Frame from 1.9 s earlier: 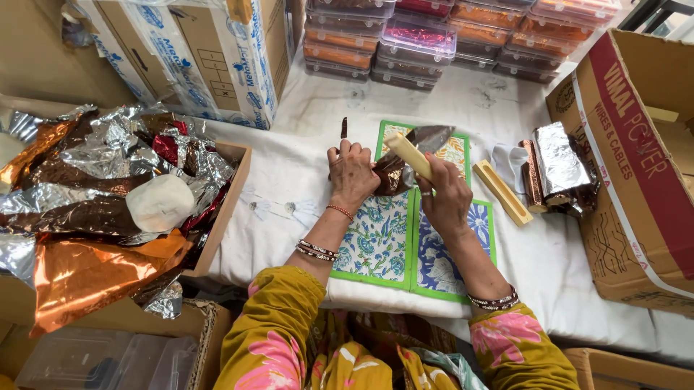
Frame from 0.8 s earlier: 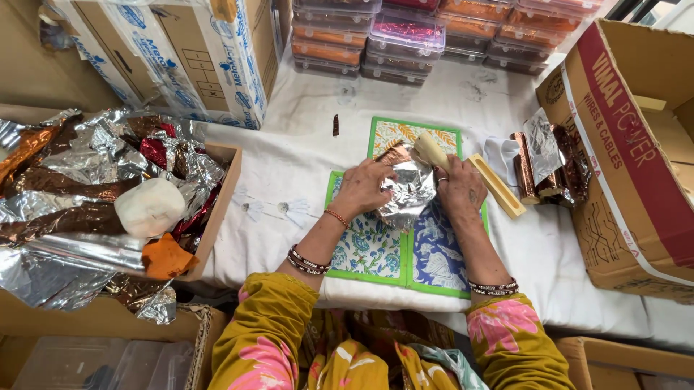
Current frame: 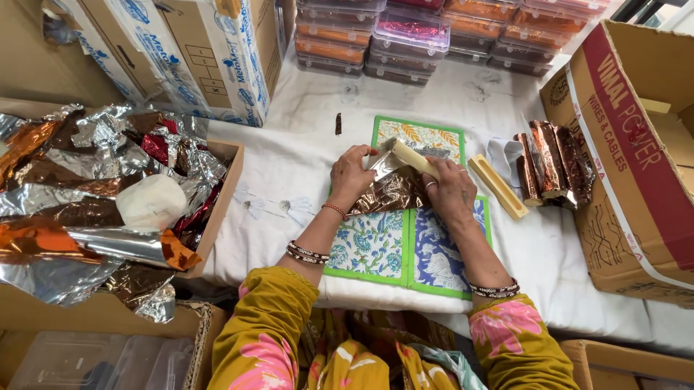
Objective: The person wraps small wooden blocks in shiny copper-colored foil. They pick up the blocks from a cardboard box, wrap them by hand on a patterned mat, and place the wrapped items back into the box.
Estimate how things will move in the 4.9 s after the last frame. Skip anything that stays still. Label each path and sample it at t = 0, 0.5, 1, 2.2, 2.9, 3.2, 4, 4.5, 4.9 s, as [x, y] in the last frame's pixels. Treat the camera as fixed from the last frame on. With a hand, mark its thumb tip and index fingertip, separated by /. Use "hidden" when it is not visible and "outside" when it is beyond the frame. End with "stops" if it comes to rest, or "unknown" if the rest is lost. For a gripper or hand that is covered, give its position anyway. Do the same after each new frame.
cream wooden block: [416, 160] [394, 177] [424, 157] [428, 157] [411, 154] [410, 162] [407, 163] [400, 177] [399, 178]
copper foil sheet: [390, 182] [390, 155] [396, 146] [403, 162] [410, 149] [410, 154] [411, 148] stops
left hand: [372, 172]/[375, 154] [350, 149]/[354, 139] [379, 168]/[363, 122] [385, 176]/[379, 163] [381, 170]/[371, 128] [378, 160]/[382, 132] [376, 155]/[377, 142] [392, 162]/[393, 155] [393, 188]/[399, 168]
right hand: [424, 177]/[429, 158] [411, 191]/[405, 170] [434, 173]/[440, 156] [432, 176]/[441, 157] [421, 175]/[427, 154] [421, 181]/[425, 160] [418, 179]/[418, 158] [403, 194]/[401, 168] [408, 191]/[407, 170]

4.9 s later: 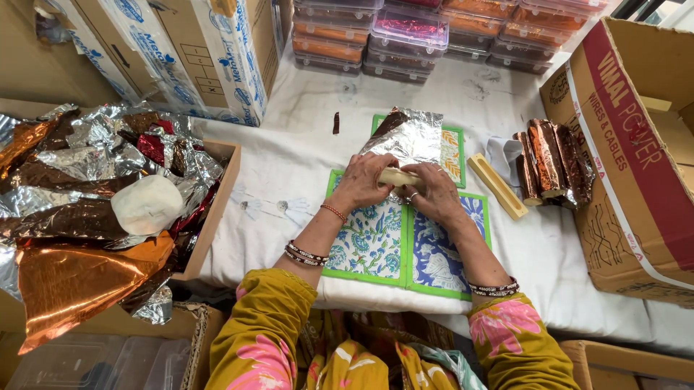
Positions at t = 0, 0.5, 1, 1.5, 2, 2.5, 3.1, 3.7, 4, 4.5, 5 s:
left hand: [392, 187]/[398, 167] [389, 191]/[392, 186] [394, 182]/[392, 170] [382, 160]/[381, 158] [387, 177]/[393, 162] [380, 174]/[384, 161] [395, 177]/[396, 169] [390, 181]/[393, 165] [391, 181]/[391, 164] [368, 144]/[354, 126] [386, 164]/[381, 151]
right hand: [407, 190]/[406, 169] [412, 189]/[404, 167] [410, 184]/[411, 165] [418, 178]/[419, 164] [419, 177]/[421, 168] [421, 181]/[421, 171] [422, 176]/[425, 171] [451, 161]/[452, 160] [413, 182]/[417, 170] [416, 183]/[413, 165] [417, 180]/[414, 163]

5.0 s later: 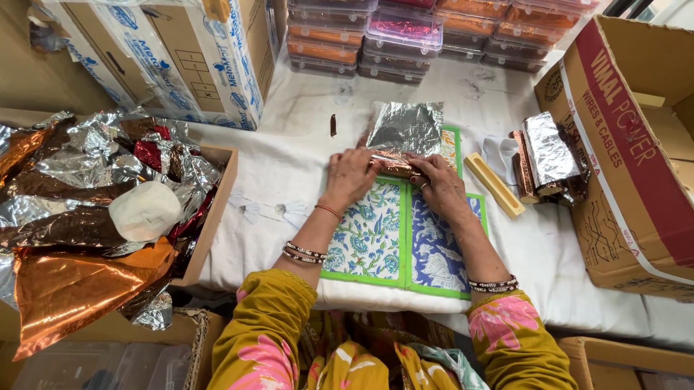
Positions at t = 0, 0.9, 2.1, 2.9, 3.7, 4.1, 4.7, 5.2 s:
copper foil sheet: [402, 144] [400, 146] [402, 153] [400, 158] [402, 164] [401, 165] [400, 163] [400, 169]
right hand: [414, 179]/[410, 162] [420, 176]/[417, 160] [418, 176]/[422, 166] [416, 179]/[421, 161] [425, 169]/[424, 157] [420, 174]/[419, 162] [418, 170]/[422, 153] [420, 174]/[419, 164]

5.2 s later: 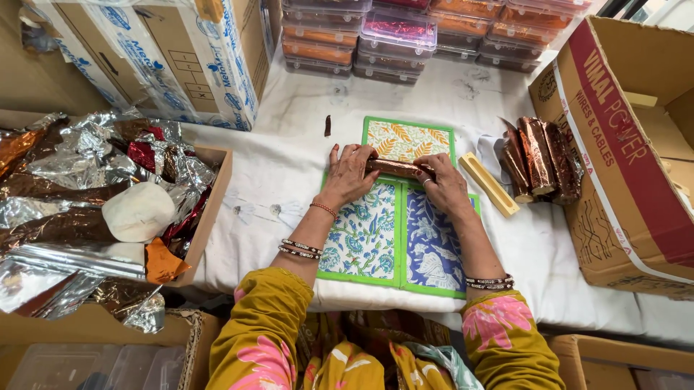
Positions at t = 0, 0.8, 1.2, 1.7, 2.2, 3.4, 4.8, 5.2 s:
copper foil sheet: [398, 169] [399, 165] [397, 162] [395, 160] [393, 152] [382, 158] [557, 150] [560, 151]
left hand: [374, 173]/[374, 153] [381, 166]/[378, 148] [385, 171]/[381, 136] [380, 157]/[376, 146] [370, 143]/[364, 131] [369, 145]/[368, 138] [389, 173]/[387, 161] [388, 173]/[387, 162]
right hand: [418, 173]/[416, 163] [425, 171]/[426, 158] [438, 162]/[432, 162] [433, 160]/[423, 158] [419, 170]/[418, 156] [406, 179]/[405, 161] [557, 175]/[575, 170] [558, 179]/[576, 177]

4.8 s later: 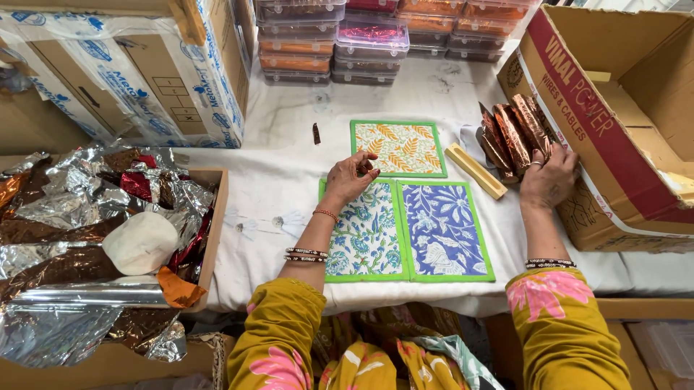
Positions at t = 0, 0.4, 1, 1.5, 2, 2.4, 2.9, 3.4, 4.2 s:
left hand: [380, 171]/[376, 160] [379, 170]/[376, 161] [379, 169]/[375, 159] [377, 169]/[374, 159] [375, 169]/[373, 162] [378, 198]/[375, 179] [194, 232]/[174, 199] [199, 256]/[185, 227] [392, 179]/[392, 175]
right hand: [537, 153]/[552, 145] [538, 156]/[555, 152] [410, 164]/[415, 166] [397, 166]/[407, 173] stops

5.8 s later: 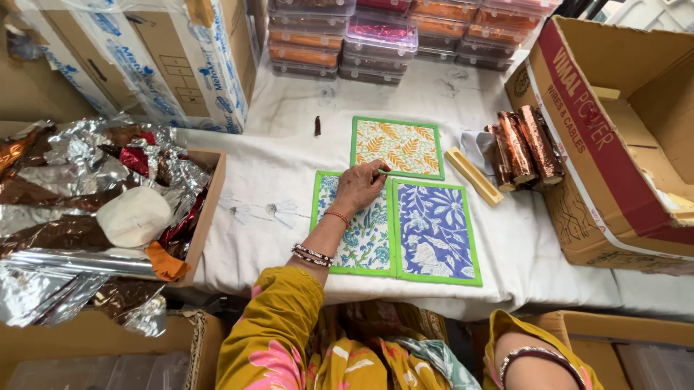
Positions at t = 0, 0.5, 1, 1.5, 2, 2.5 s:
cream wooden block: hidden hidden hidden [671, 197] [652, 180] [676, 157]

